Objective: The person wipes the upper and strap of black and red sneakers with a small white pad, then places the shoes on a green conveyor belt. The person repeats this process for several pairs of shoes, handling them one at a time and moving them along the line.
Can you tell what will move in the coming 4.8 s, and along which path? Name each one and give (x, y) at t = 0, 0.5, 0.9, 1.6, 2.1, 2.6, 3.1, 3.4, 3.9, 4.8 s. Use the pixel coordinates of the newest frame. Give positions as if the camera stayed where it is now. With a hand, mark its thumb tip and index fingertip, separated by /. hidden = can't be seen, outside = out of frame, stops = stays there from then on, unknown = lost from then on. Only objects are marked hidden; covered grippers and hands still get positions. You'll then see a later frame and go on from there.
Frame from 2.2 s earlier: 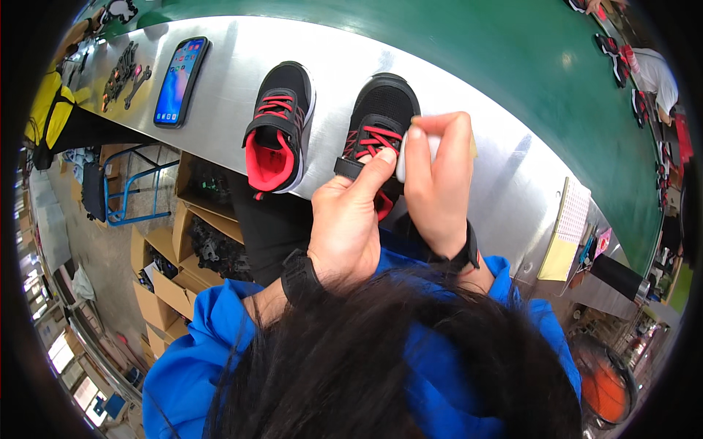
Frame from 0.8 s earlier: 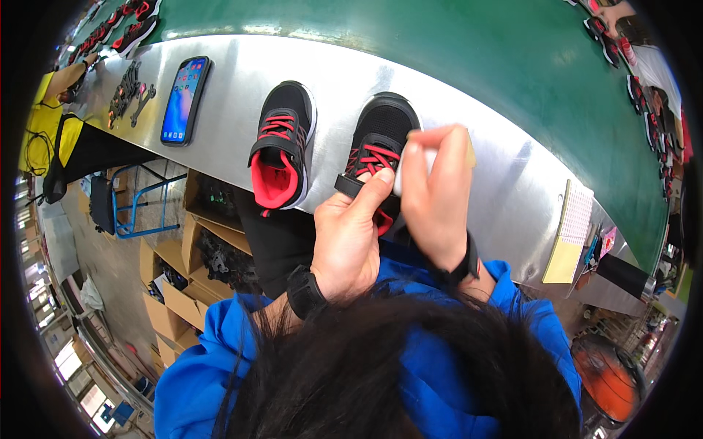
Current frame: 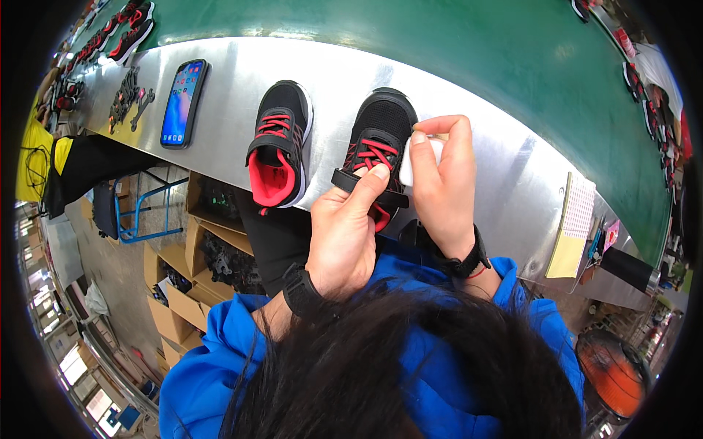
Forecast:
black and red sneaker: (378, 150) (384, 152) (385, 147) (386, 147) (386, 150) (388, 152) (378, 149) (378, 151) (327, 128) (344, 145)
black and red sneaker: (280, 143) (280, 143) (280, 143) (280, 143) (280, 143) (280, 143) (280, 143) (280, 143) (280, 143) (291, 128)
small white pad: (421, 161) (419, 170) (417, 176) (418, 164) (421, 162) (428, 174) (425, 160) (414, 148) (440, 156) (469, 166)
left hand: (378, 170)/(385, 162) (387, 169)/(394, 164) (384, 166)/(395, 161) (384, 169)/(393, 159) (387, 168)/(395, 159) (381, 167)/(389, 159) (370, 164)/(384, 160) (371, 165)/(385, 161) (316, 144)/(342, 142) (330, 207)/(305, 184)
right hand: (417, 135)/(426, 126) (414, 144)/(425, 136) (412, 148)/(420, 143) (415, 138)/(425, 132) (417, 137)/(427, 129) (424, 150)/(434, 143) (427, 149)/(436, 132) (417, 142)/(423, 128) (501, 160)/(504, 149) (479, 183)/(473, 142)

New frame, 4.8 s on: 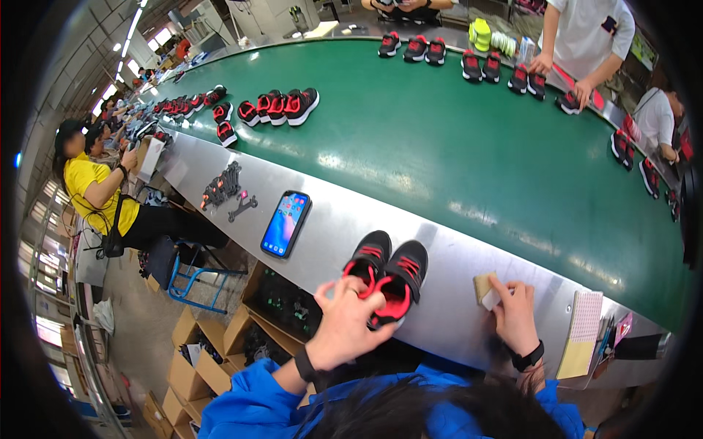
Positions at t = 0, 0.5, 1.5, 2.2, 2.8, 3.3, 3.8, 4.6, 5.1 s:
black and red sneaker: (401, 282) (330, 121) stops
black and red sneaker: (366, 264) (302, 122) stops
small white pad: (491, 299) (525, 314) (583, 338) stops
black and red sneaker: (492, 67) (492, 67) (492, 67) (492, 67) (492, 67) (490, 70) (488, 79) (477, 155) (475, 162)
black and red sneaker: (518, 78) (518, 78) (518, 78) (518, 78) (518, 78) (518, 78) (510, 75) (491, 198) (491, 198)
black and red sneaker: hidden (565, 100) (565, 100) (565, 100) (565, 100) (565, 100) (565, 100) (562, 99) (541, 104)
black and red sneaker: (536, 83) (536, 83) (536, 83) (536, 83) (536, 83) (536, 83) (536, 83) (527, 81) (534, 124)
left hand: (390, 323)/(377, 307) (414, 228)/(412, 195) (402, 218)/(412, 217) (456, 186)/(469, 191) (466, 211)/(481, 224) (466, 219)/(479, 229) (467, 214)/(477, 220) (460, 192)/(454, 180) (455, 195)/(450, 183)
right hand: (498, 310)/(494, 281) (478, 295)/(480, 269) (522, 289)/(516, 246) (485, 81)/(491, 79) (471, 75)/(486, 76) (490, 80)/(504, 86) (500, 92)/(510, 89) (537, 92)/(554, 97) (554, 140)/(553, 132)

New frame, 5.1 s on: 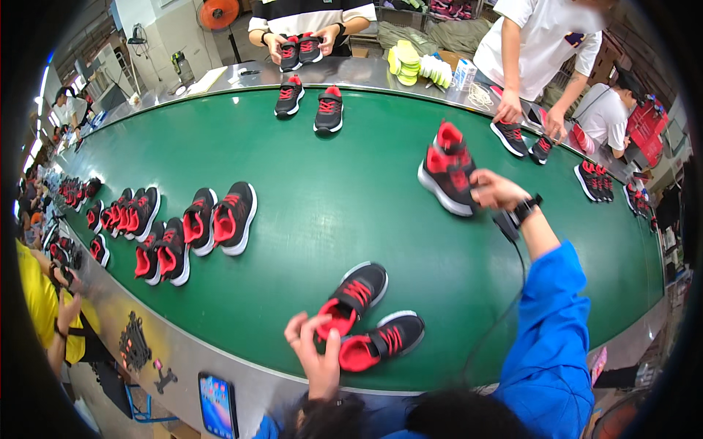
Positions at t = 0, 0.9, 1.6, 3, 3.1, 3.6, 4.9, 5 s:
black and red sneaker: (351, 299) (365, 376) outside outside outside outside (395, 350) (395, 350)
black and red sneaker: (382, 340) (416, 383) outside outside outside outside (439, 369) (439, 369)
black and red sneaker: (454, 149) (507, 333) (507, 333) (507, 333) (507, 333) (507, 333) (507, 333) (494, 321)
black and red sneaker: (445, 182) (514, 389) (514, 389) (514, 389) (514, 389) (514, 389) (492, 351) (508, 360)
left hand: (336, 333)/(326, 319) (351, 380)/(359, 362) outside outside outside outside (469, 327)/(457, 310) (464, 308)/(443, 292)
right hand: (474, 194)/(471, 179) (428, 375)/(414, 373) outside/(476, 433) (478, 399)/(465, 395) (491, 412)/(475, 410) outside (508, 352)/(504, 340) (520, 354)/(514, 346)

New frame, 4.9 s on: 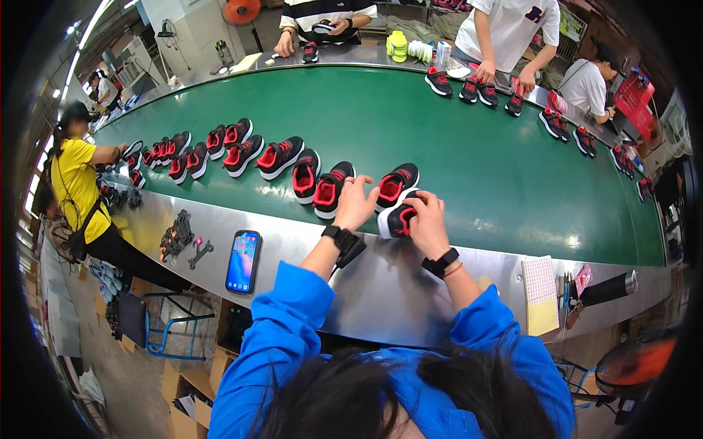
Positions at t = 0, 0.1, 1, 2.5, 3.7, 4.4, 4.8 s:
black and red sneaker: (397, 184) (396, 188) (396, 240) (377, 298) (381, 276) (396, 275) (398, 271)
black and red sneaker: (400, 216) (415, 224) (430, 237) (420, 285) (412, 280) (426, 281) (432, 277)
left hand: (377, 193)/(367, 181) (379, 186)/(366, 178) (383, 254)/(389, 249) (380, 333)/(350, 304) (415, 326)/(409, 308) (427, 315)/(423, 303) (436, 310)/(427, 295)
right hand: (416, 220)/(407, 204) (426, 219)/(415, 207) (442, 250)/(436, 237) (423, 320)/(439, 279) (436, 311)/(434, 299) (433, 291)/(441, 290) (459, 269)/(467, 270)

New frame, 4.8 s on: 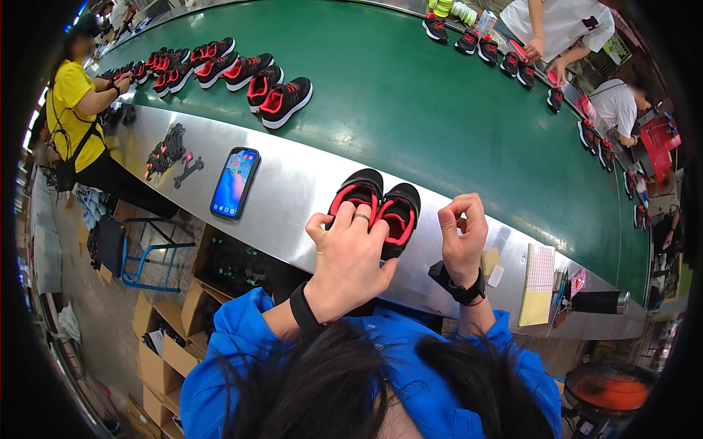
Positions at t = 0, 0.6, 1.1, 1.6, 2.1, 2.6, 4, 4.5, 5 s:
black and red sneaker: (356, 201) (362, 195) (349, 146) (308, 95) stops
black and red sneaker: (398, 218) (402, 212) (387, 162) (343, 102) stops
black and red sneaker: (488, 49) (488, 49) (488, 49) (488, 49) (488, 49) (488, 49) (488, 49) (407, 232) (411, 232)
black and red sneaker: (510, 64) (510, 64) (510, 64) (510, 64) (510, 64) (510, 64) (510, 64) (453, 246) (470, 240)
left hand: (391, 259)/(382, 236) (396, 253)/(391, 232) (384, 191)/(373, 170) (396, 175)/(394, 162) (432, 142)/(432, 149) (427, 170)/(427, 178) (403, 252)/(386, 234) (403, 262)/(404, 236) (391, 265)/(394, 222)
right hand: (430, 214)/(440, 217) (405, 223)/(409, 221) (479, 180)/(480, 188) (506, 178)/(505, 177) (504, 78)/(505, 91) (488, 66)/(501, 67) (465, 246)/(470, 224) (462, 261)/(453, 254) (470, 265)/(486, 235)

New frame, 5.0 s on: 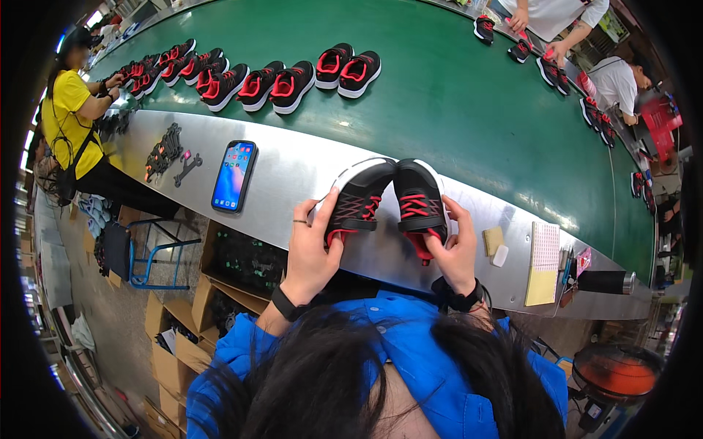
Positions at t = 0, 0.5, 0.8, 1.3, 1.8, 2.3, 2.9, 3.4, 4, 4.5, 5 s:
black and red sneaker: (358, 200) (364, 207) (384, 190) (388, 206) (396, 207) (463, 137) (421, 92) (400, 85) stops
black and red sneaker: (421, 204) (416, 207) (423, 198) (423, 213) (435, 202) (495, 146) (456, 101) (426, 91) stops
left hand: (339, 235)/(333, 190) (362, 243)/(338, 201) (365, 220)/(364, 198) (360, 237)/(358, 220) (337, 186)/(340, 186) (340, 191)/(344, 192) (338, 190)/(340, 191) (337, 187)/(340, 187) (333, 186)/(336, 186) stops
right hand: (428, 233)/(444, 200) (419, 238)/(440, 205) (450, 216)/(433, 202) (447, 240)/(449, 223) (407, 247)/(414, 225) (456, 154)/(470, 142) (416, 110)/(423, 100) (410, 129)/(421, 97) (377, 238)/(375, 200) stops

